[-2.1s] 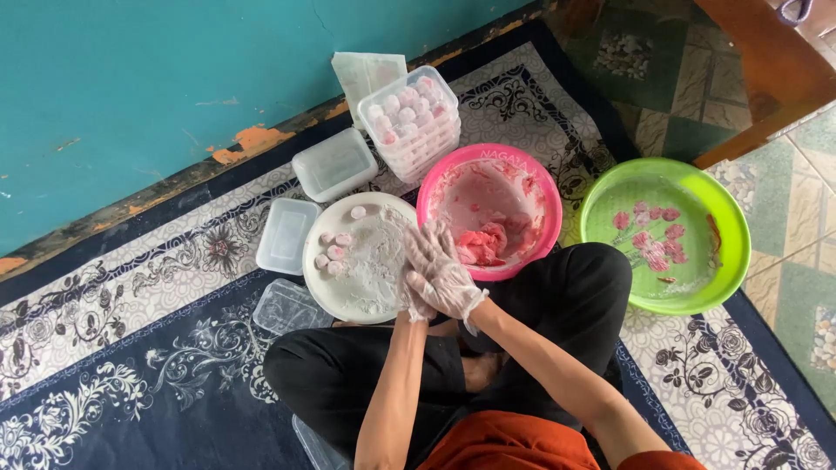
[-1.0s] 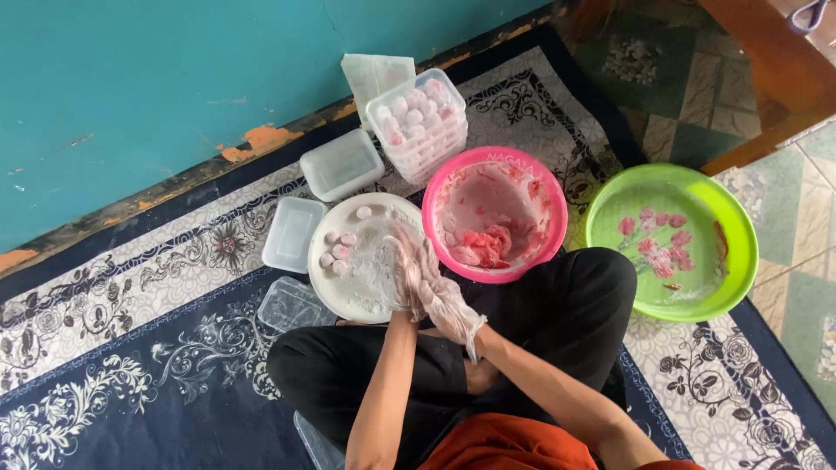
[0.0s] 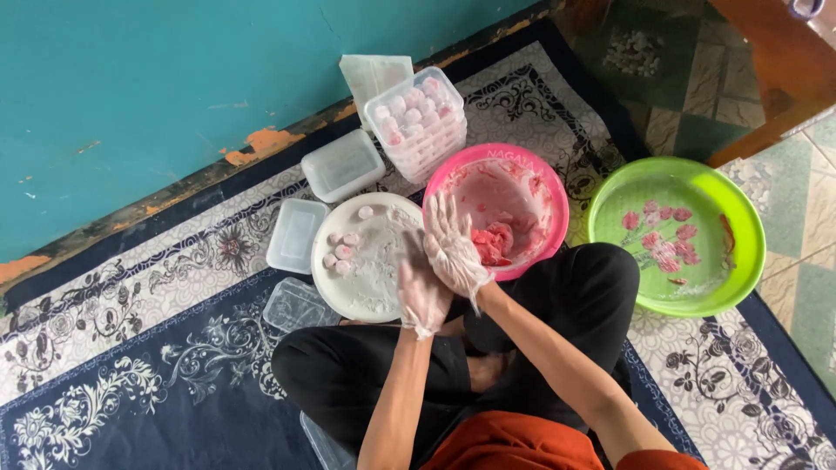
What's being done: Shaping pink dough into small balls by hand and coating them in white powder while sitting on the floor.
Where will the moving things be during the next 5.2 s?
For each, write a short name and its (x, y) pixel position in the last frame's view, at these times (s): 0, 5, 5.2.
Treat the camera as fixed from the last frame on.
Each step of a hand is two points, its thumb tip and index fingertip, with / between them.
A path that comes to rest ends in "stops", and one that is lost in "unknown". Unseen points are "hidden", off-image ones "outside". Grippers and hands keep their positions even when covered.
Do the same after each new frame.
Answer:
left hand: (402, 253)/(414, 227) (381, 276)/(395, 246) (391, 280)/(396, 245)
right hand: (426, 241)/(425, 203) (449, 278)/(431, 235) (426, 231)/(423, 208)

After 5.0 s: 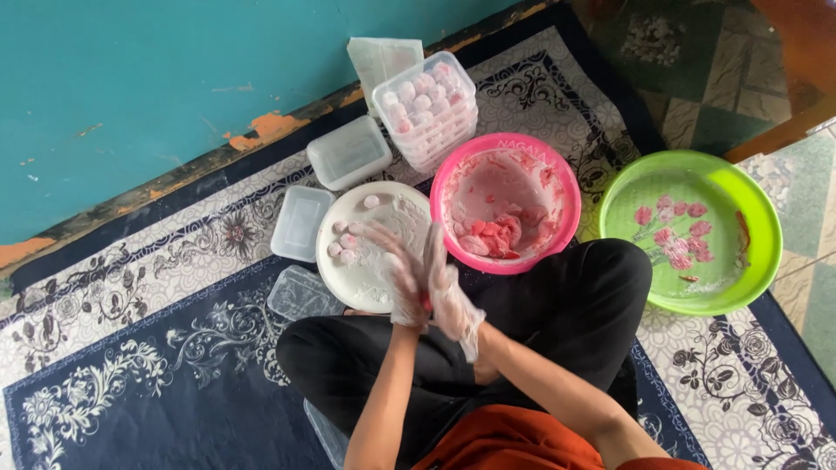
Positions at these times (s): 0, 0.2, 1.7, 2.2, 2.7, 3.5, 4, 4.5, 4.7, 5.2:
small pink dough ball: (426, 304) hidden hidden (408, 211) hidden hidden hidden hidden hidden hidden
left hand: (388, 266)/(403, 236) (398, 271)/(404, 235) (374, 253)/(382, 233) (382, 260)/(384, 240) (378, 248)/(383, 245) (392, 251)/(389, 235) (385, 248)/(386, 249) (387, 246)/(388, 244) (387, 242)/(388, 240) (394, 245)/(398, 244)
right hand: (458, 270)/(440, 225) (436, 221)/(432, 198) (423, 228)/(423, 220) (408, 242)/(410, 214) (392, 266)/(395, 246) (400, 274)/(410, 268) (415, 240)/(411, 240) (422, 226)/(425, 236) (437, 239)/(428, 219) (402, 250)/(397, 252)

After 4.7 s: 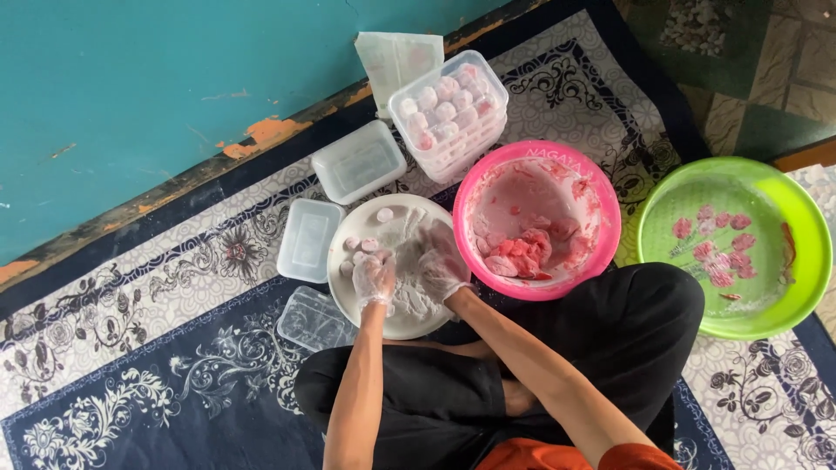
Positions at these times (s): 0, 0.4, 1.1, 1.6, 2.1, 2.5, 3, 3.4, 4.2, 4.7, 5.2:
small pink dough ball: hidden hidden hidden hidden (353, 247) (369, 227) stops
left hand: (392, 257)/(393, 253) (399, 259)/(402, 256) (408, 256)/(403, 251) (354, 244)/(355, 242) (365, 246)/(362, 241) (373, 245)/(371, 241) (441, 253)/(442, 237) (512, 271)/(493, 227) (507, 251)/(503, 242) (511, 255)/(502, 246) (516, 259)/(508, 252)
right hand: (443, 249)/(434, 228) (409, 268)/(404, 271) (423, 268)/(414, 259) (495, 226)/(494, 230) (497, 245)/(498, 238) (486, 245)/(494, 241) (485, 238)/(490, 247) (495, 212)/(498, 225) (507, 210)/(498, 233) (525, 206)/(510, 229) (537, 195)/(513, 219)

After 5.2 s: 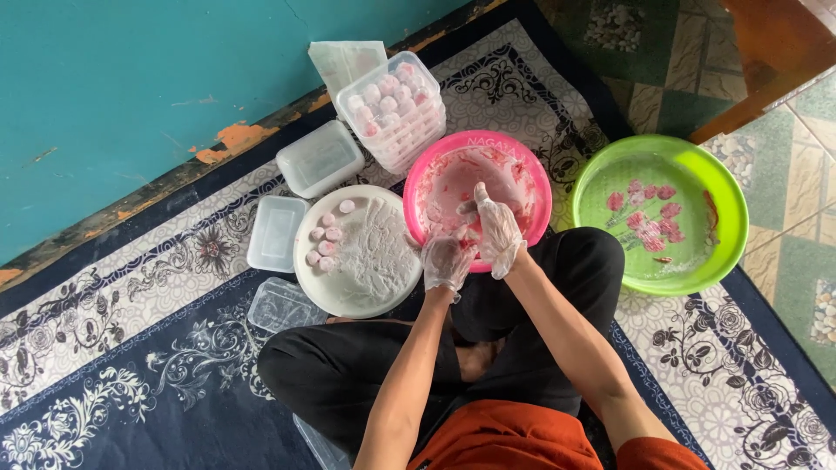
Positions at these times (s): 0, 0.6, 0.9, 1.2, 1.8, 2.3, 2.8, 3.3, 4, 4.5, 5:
small piece of pink dough: (466, 243) (464, 240) (461, 240) (458, 240) (452, 239) (412, 246) (411, 254) (409, 262) (433, 261) (451, 260) (448, 262)
left hand: (474, 249)/(466, 244) (486, 241)/(471, 231) (477, 244)/(467, 234) (476, 245)/(471, 238) (467, 242)/(465, 232) (388, 232)/(419, 206) (393, 246)/(398, 236) (391, 244)/(410, 225) (456, 234)/(468, 230) (452, 243)/(453, 242) (442, 230)/(453, 235)
right hand: (481, 185)/(463, 209) (481, 183)/(465, 201) (457, 207)/(466, 218) (455, 207)/(462, 218) (484, 160)/(456, 196) (429, 253)/(416, 234) (439, 213)/(447, 210) (453, 220)/(458, 222) (444, 225)/(452, 221) (436, 222)/(440, 220) (442, 222)/(448, 218)

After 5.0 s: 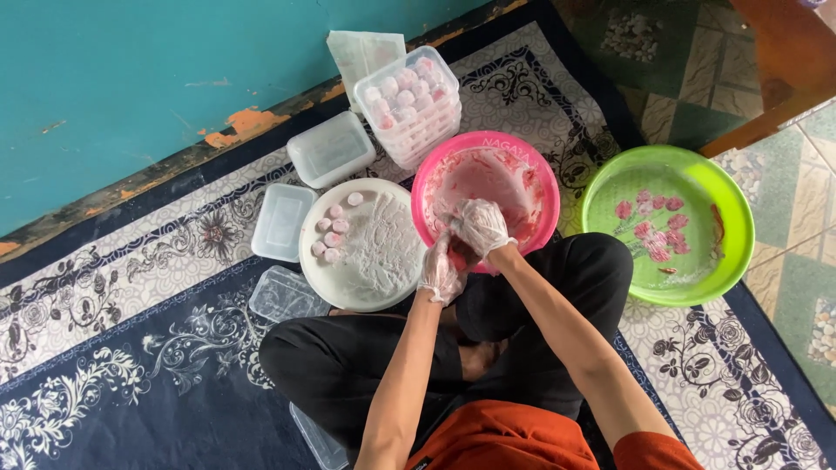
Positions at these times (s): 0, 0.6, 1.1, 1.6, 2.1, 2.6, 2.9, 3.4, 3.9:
left hand: (454, 227)/(463, 232) (469, 253)/(461, 238) (430, 221)/(450, 224) (423, 239)/(439, 220) (403, 246)/(427, 226) (393, 238)/(420, 212) (402, 260)/(403, 233) (402, 267)/(387, 233) (383, 251)/(400, 225)
right hand: (452, 219)/(457, 215) (441, 217)/(442, 216) (435, 189)/(436, 214) (424, 250)/(418, 235) (420, 223)/(417, 230) (411, 229)/(413, 220) (405, 240)/(402, 210) (398, 259)/(391, 223) (402, 265)/(384, 242)

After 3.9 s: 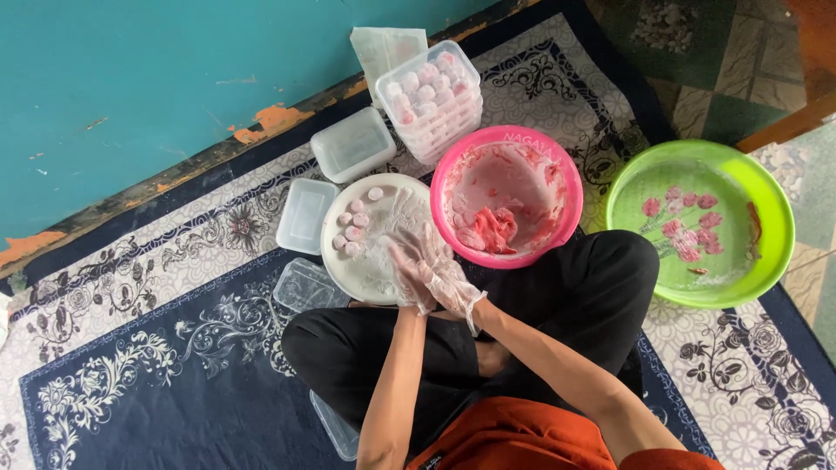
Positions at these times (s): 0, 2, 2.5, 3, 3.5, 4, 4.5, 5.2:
small piece of pink dough: hidden (424, 290) (429, 279) (435, 268) hidden hidden hidden (445, 278)
left hand: (393, 244)/(411, 220) (432, 261)/(405, 234) (417, 250)/(387, 243) (415, 248)/(444, 233) (414, 241)/(442, 230) (433, 247)/(450, 247) (433, 251)/(446, 259) (446, 256)/(444, 277)
right hand: (414, 260)/(396, 236) (425, 266)/(434, 229) (413, 269)/(428, 223) (446, 202)/(464, 166) (424, 234)/(425, 241) (423, 227)/(426, 236) (421, 229)/(422, 229) (443, 209)/(444, 230)

